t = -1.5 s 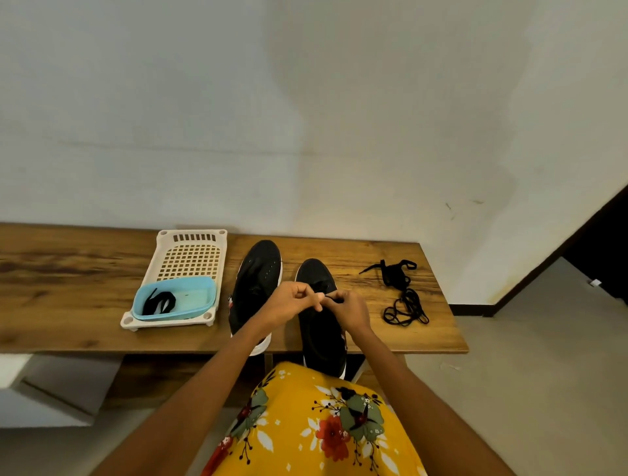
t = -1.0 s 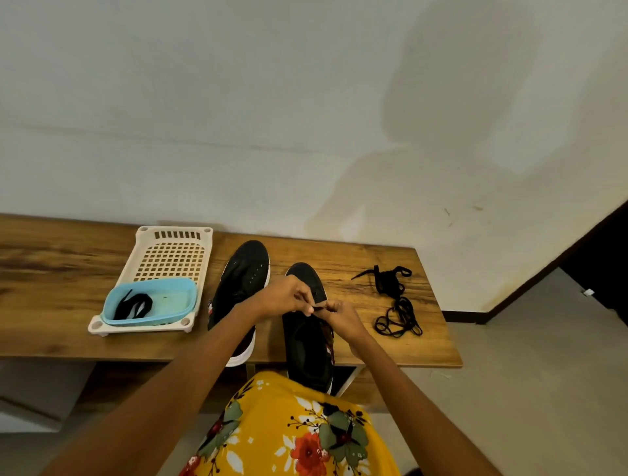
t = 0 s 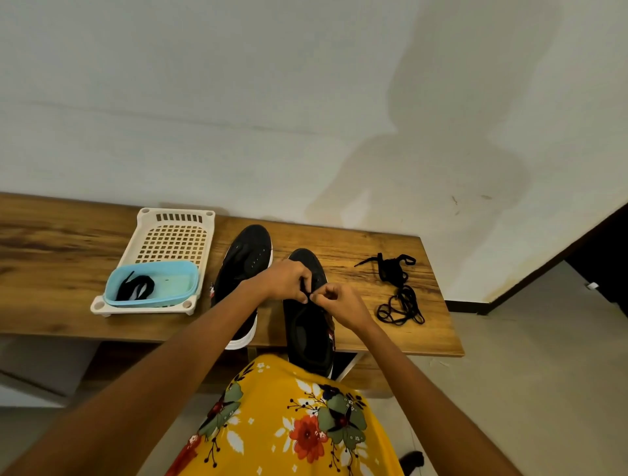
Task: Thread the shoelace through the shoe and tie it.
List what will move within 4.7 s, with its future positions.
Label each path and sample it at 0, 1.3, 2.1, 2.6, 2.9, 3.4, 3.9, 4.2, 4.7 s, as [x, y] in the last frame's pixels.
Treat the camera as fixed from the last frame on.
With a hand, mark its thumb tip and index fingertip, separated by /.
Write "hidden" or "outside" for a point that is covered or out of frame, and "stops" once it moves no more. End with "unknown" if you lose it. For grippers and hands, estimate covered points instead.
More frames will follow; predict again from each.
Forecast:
left hand: [309, 299]/[310, 291] [304, 271]/[303, 275] [293, 279]/[295, 280] [301, 288]/[307, 286] [304, 292]/[309, 292] [296, 273]/[290, 273] [304, 302]/[302, 302] [303, 309]/[298, 311] [300, 296]/[292, 286]

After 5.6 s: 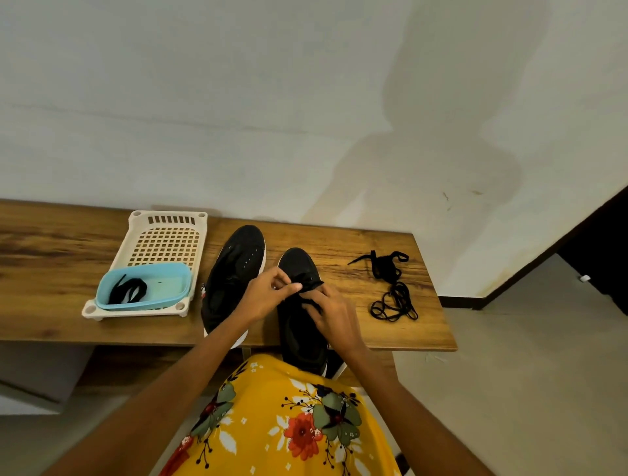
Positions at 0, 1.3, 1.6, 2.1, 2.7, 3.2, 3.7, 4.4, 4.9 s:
black sneaker with white sole: [301, 314] [302, 312] [303, 313] [303, 313] [302, 310] [304, 312] [313, 280] [315, 274] [315, 274]
black shoelace: [305, 290] [308, 297] [308, 293] [305, 297] [305, 297] [317, 254] stops
left hand: [299, 286]/[291, 284] [297, 298]/[294, 296] [300, 293]/[298, 293] [290, 291]/[293, 291] [292, 290]/[292, 296] [300, 308]/[284, 302] [301, 275]/[296, 259] [270, 259]/[279, 254] [130, 281]/[124, 275]
right hand: [304, 306]/[301, 294] [321, 299]/[319, 305] [316, 294]/[315, 305] [320, 300]/[317, 309] [319, 299]/[325, 317] [308, 330]/[325, 321] [338, 285]/[335, 293] [280, 263]/[279, 259] [141, 278]/[137, 266]

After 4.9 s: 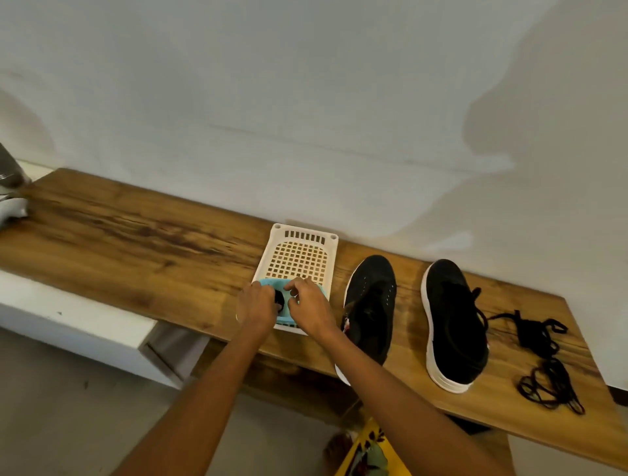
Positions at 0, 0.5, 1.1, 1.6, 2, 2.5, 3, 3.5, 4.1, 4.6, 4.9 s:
black sneaker with white sole: [368, 317] [368, 317] [368, 317] [368, 317] [368, 317] [368, 317] [368, 317] [368, 317] [368, 317] [370, 321] [386, 338]
black shoelace: [279, 299] [300, 286] outside outside outside outside [504, 306] [494, 325] [476, 338] [436, 361] [429, 364]
left hand: [277, 295]/[270, 287] [350, 227]/[352, 229] outside outside [606, 205]/[572, 233] [575, 208]/[533, 231] [472, 267]/[481, 264] [485, 302]/[489, 303] [470, 337]/[471, 334] [394, 304]/[380, 288] [413, 324]/[393, 306]
right hand: [291, 296]/[287, 283] [316, 258]/[325, 227] outside outside outside outside [484, 322]/[490, 326] [497, 271]/[474, 299] [476, 278]/[470, 284] [430, 313]/[422, 313] [424, 312]/[417, 312]

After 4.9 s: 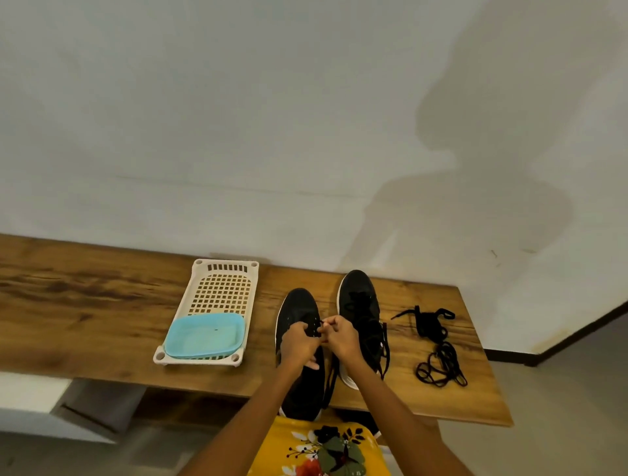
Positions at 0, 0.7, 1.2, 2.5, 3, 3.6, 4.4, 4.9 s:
black shoelace: [333, 371] [331, 359] [331, 357] [327, 302] [330, 269] [327, 298] [288, 318] [292, 313]
left hand: [316, 338]/[302, 323] [308, 317]/[314, 311] [310, 312]/[312, 312] [323, 290]/[326, 289] [322, 292]/[325, 291] [303, 317]/[296, 320] [279, 318]/[286, 319] [284, 311]/[287, 312]
right hand: [327, 325]/[321, 325] [328, 315]/[325, 322] [318, 312]/[317, 303] [327, 286]/[326, 287] [328, 251]/[328, 255] [331, 289]/[335, 299] [297, 310]/[295, 318] [297, 312]/[293, 313]

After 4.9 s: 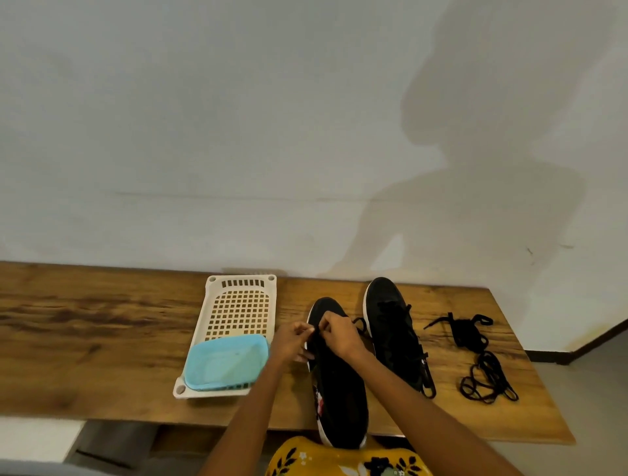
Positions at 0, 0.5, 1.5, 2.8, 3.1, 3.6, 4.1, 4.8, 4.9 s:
black shoelace: [319, 331] [320, 320] [340, 264] [325, 289] [310, 287] [351, 167] [413, 112] [373, 241] [359, 264]
left hand: [311, 329]/[314, 329] [319, 313]/[322, 315] [317, 326]/[316, 312] [304, 278]/[316, 284] [308, 249]/[320, 265] [355, 86]/[371, 109] outside/[444, 3] [374, 115]/[393, 120] [333, 163]/[352, 164]
right hand: [324, 329]/[320, 329] [319, 322]/[319, 324] [347, 215]/[344, 221] [327, 289]/[326, 268] [346, 336]/[345, 330] [388, 70]/[368, 76] outside [358, 162]/[353, 161] [349, 202]/[343, 202]

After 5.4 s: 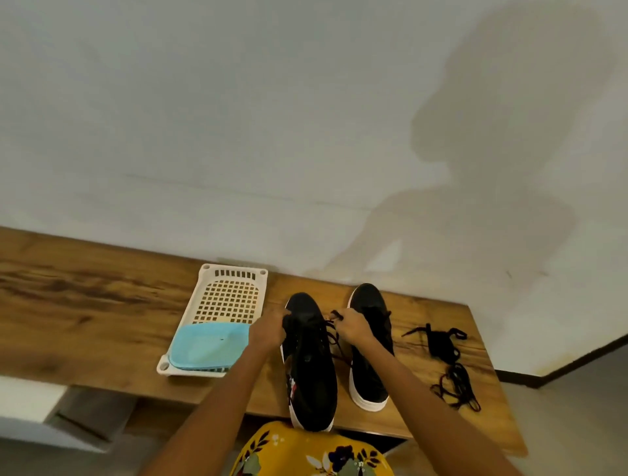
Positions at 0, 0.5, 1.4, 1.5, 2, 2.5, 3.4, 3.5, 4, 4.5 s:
black shoelace: [333, 332] [325, 327] [327, 335] [311, 327] [310, 323] [274, 331] [264, 331] stops
left hand: [281, 326]/[288, 316] [288, 316]/[291, 324] [280, 290]/[283, 295] [279, 312]/[270, 316] [280, 320]/[276, 323] [268, 317]/[262, 313] [314, 331]/[314, 327] [317, 333]/[316, 329] [320, 328]/[312, 326] [321, 331]/[314, 324]
right hand: [334, 320]/[334, 331] [324, 329]/[328, 324] [326, 325]/[328, 326] [310, 334]/[318, 336] [320, 339]/[322, 345] [326, 333]/[334, 342] [332, 335]/[325, 333] [336, 336]/[326, 332] [334, 337]/[319, 330] [327, 323]/[326, 337]

